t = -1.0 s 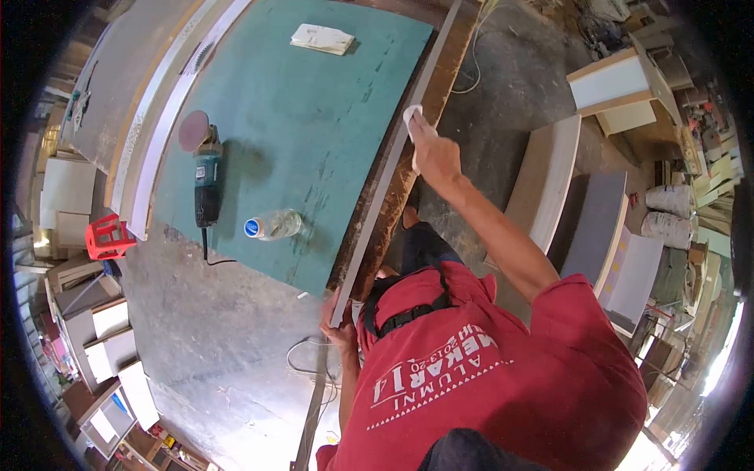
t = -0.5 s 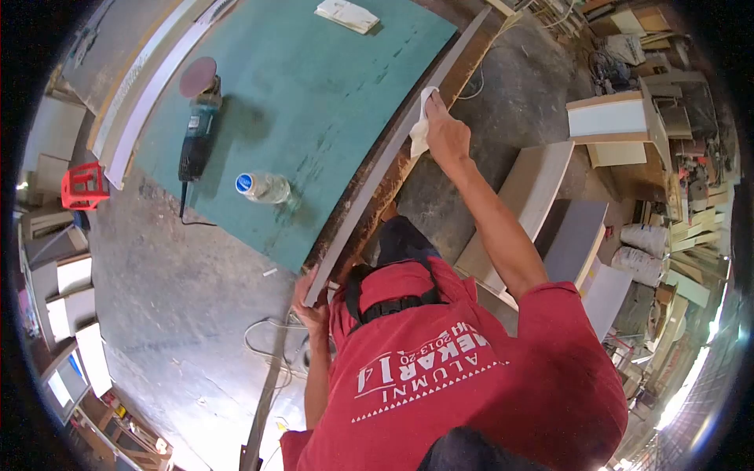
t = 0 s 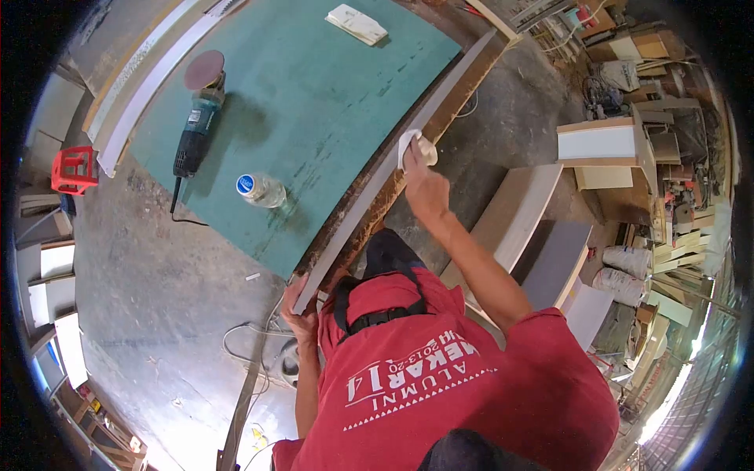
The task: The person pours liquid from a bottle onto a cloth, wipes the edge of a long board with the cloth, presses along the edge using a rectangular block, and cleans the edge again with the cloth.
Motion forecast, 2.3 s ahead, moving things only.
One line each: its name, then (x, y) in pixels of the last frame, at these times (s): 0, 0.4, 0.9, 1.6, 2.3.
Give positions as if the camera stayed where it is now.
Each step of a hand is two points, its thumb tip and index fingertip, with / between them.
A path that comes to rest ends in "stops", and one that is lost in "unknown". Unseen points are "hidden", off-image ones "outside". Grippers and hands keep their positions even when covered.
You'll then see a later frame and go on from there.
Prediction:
white wiping cloth: (415, 146) (452, 90) (485, 51) (428, 127) (428, 123)
right hand: (414, 170)/(413, 148) (461, 96)/(462, 70) (491, 40)/(490, 27) (426, 155)/(409, 128) (443, 139)/(430, 114)

